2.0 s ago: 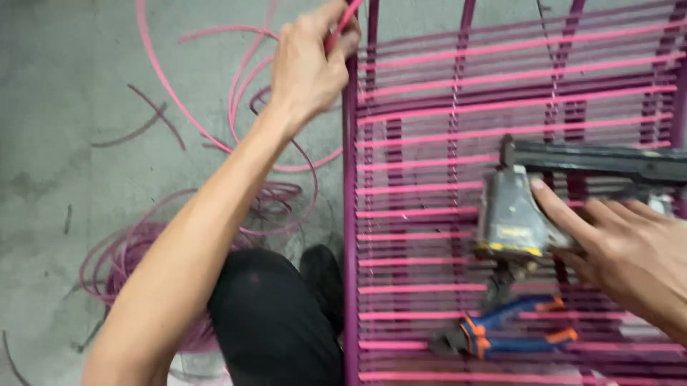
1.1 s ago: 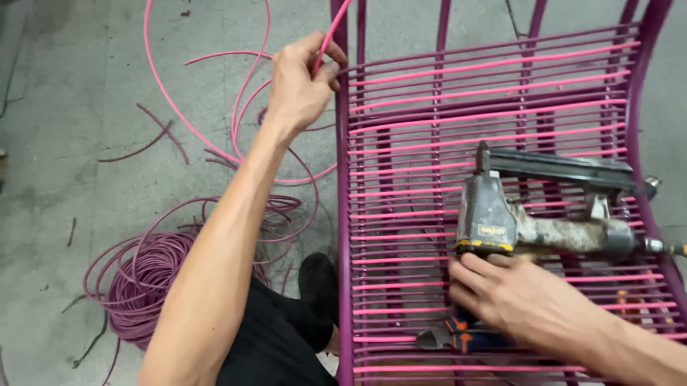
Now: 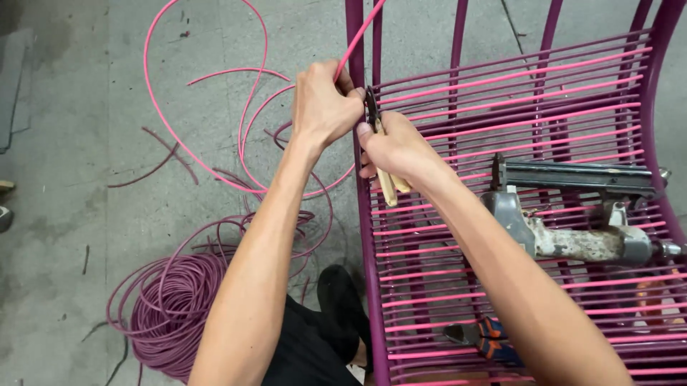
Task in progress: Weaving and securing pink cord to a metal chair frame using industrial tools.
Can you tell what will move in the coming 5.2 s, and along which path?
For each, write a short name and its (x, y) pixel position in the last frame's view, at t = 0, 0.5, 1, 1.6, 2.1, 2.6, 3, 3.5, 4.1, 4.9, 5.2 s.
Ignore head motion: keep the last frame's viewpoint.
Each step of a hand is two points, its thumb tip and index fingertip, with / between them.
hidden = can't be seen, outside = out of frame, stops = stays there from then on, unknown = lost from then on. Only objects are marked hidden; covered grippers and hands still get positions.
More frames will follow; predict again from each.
cream-handled pruning shears: (381, 150) (381, 151) (381, 150) (394, 157) (420, 244) stops
long pink plastic cord: (172, 133) (173, 116) (167, 116) (167, 119) (177, 110) (153, 123) (155, 132) (175, 127) (166, 147) (227, 173) (194, 196)
left hand: (357, 91)/(346, 92) (357, 90)/(348, 92) (358, 91)/(349, 93) (369, 90)/(347, 73) (355, 48)/(353, 68) (342, 38)/(339, 83) (345, 34)/(343, 77) (364, 44)/(336, 20) (355, 81)/(331, 75) (506, 79)/(488, 78) (517, 97)/(510, 95)
right hand: (358, 127)/(362, 138) (357, 122)/(361, 127) (360, 108)/(371, 134) (375, 165)/(405, 159) (396, 160)/(407, 149) (365, 104)/(376, 67) (361, 102)/(377, 94) (427, 83)/(432, 53) (559, 64)/(552, 32) (549, 41)/(542, 52) (536, 78)/(514, 88)

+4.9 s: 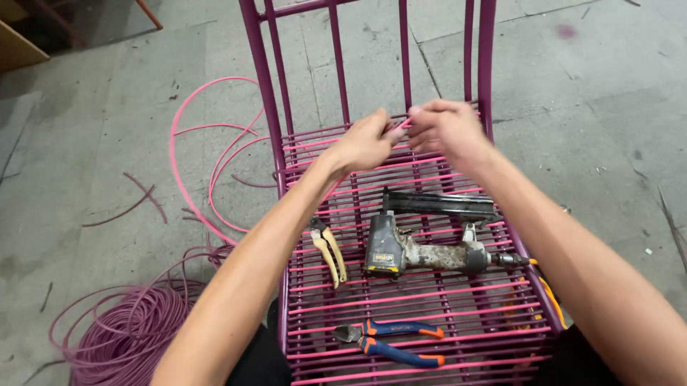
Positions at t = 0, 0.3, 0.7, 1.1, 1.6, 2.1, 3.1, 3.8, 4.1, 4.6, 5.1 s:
long pink plastic cord: (180, 184) (150, 196) (167, 184) (170, 184) (169, 176) (168, 153) (186, 180) (205, 166) (199, 177) (192, 170) (185, 172)
left hand: (395, 133)/(386, 132) (396, 145)/(392, 143) (389, 189)/(389, 170) (394, 185)/(387, 168) (377, 169)/(384, 163) (378, 197)/(381, 190) (415, 232)/(410, 231) (387, 231)/(371, 240) (407, 232)/(392, 252) (403, 225)/(386, 239) (403, 215)/(383, 227)
right hand: (414, 109)/(413, 116) (407, 133)/(398, 139) (394, 180)/(394, 191) (403, 169)/(403, 171) (406, 161)/(422, 163) (409, 198)/(423, 197) (448, 229)/(424, 214) (429, 231)/(423, 223) (438, 237)/(424, 225) (435, 228)/(428, 215) (461, 126)/(449, 111)

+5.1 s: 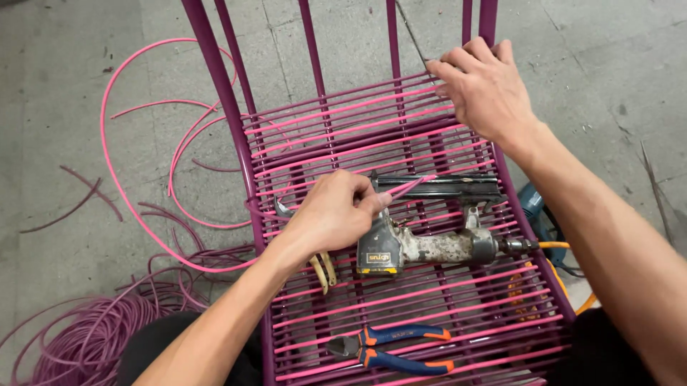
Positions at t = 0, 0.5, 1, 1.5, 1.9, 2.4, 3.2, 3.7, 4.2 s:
long pink plastic cord: (110, 166) (114, 162) (116, 168) (123, 154) (131, 144) (132, 146) (131, 147) (131, 150) (110, 160)
right hand: (451, 87)/(436, 69) (444, 84)/(436, 67) (453, 91)/(437, 72) (417, 86)/(417, 83) (417, 87)/(420, 85) (452, 57)/(446, 51) (480, 86)/(480, 80) (479, 83)/(485, 86) (481, 87)/(493, 67)

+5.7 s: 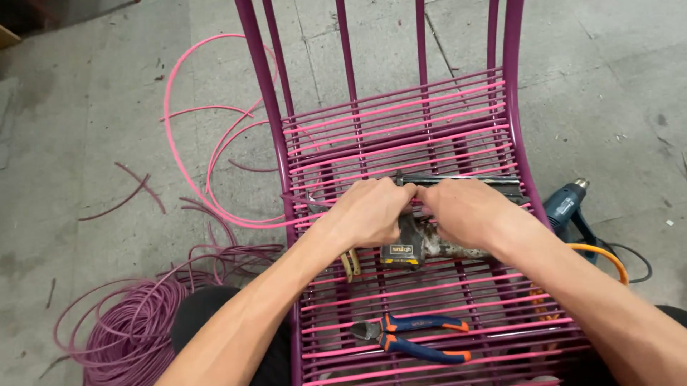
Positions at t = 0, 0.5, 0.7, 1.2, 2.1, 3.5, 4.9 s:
long pink plastic cord: (174, 150) (164, 145) (169, 150) (168, 148) (182, 139) (193, 139) (155, 120)
left hand: (391, 218)/(403, 198) (386, 221)/(402, 201) (387, 222)/(404, 201) (387, 222)/(402, 202) (495, 38)/(461, 67) (501, 36)/(474, 64) (411, 162)/(426, 148)
right hand: (447, 217)/(419, 193) (447, 222)/(426, 198) (448, 223)/(427, 200) (444, 221)/(432, 208) (441, 187)/(437, 182) (441, 190)/(439, 184) (464, 164)/(453, 158)

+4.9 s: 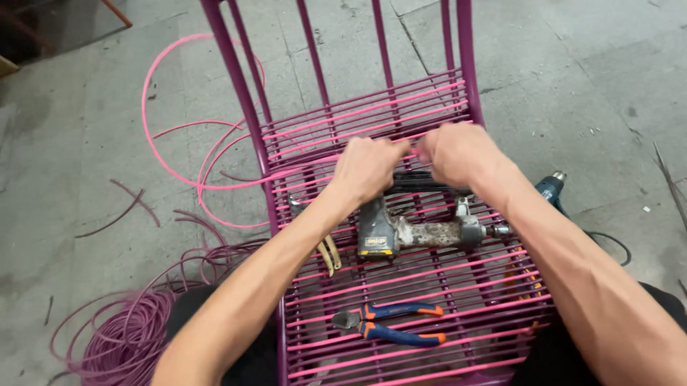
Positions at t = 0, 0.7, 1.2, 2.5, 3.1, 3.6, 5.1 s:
long pink plastic cord: (148, 134) (185, 140) (172, 148) (144, 214) (101, 162) (139, 169) (137, 163)
left hand: (388, 163)/(401, 149) (398, 174)/(391, 152) (401, 171)/(382, 163) unknown
right hand: (438, 162)/(428, 157) (430, 151)/(425, 158) (417, 149)/(423, 170) (490, 39)/(470, 47) (431, 102)/(426, 105) (433, 103)/(432, 116) (426, 101)/(428, 109)

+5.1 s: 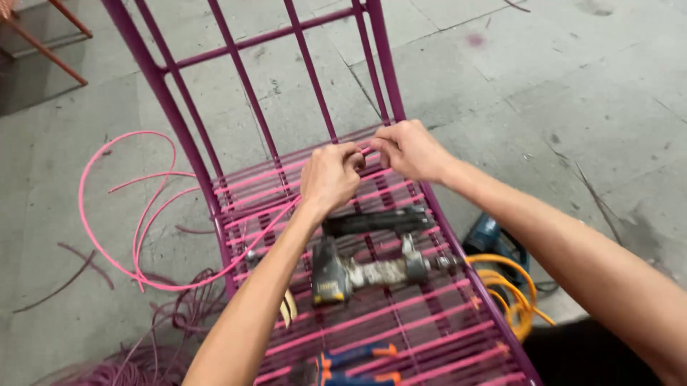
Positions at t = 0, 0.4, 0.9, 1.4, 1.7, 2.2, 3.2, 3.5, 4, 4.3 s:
long pink plastic cord: (86, 225) (76, 232) (82, 205) (88, 199) (105, 199) (104, 200) (116, 183) (117, 180) (119, 189) (127, 182)
left hand: (358, 159)/(360, 162) (358, 163)/(364, 155) (365, 135)/(368, 131) (363, 137)/(366, 134) (367, 143)/(369, 141) (373, 138)/(373, 135) (367, 131)/(370, 128) (370, 130)/(374, 123) (372, 134)/(379, 127) (376, 129)/(381, 124)
right hand: (375, 144)/(379, 150) (378, 154)/(392, 155) (390, 141)/(391, 130) (392, 144)/(393, 126) (386, 142)/(389, 132) (381, 131)/(388, 135) (397, 122)/(397, 121) (391, 119)/(392, 118) stops

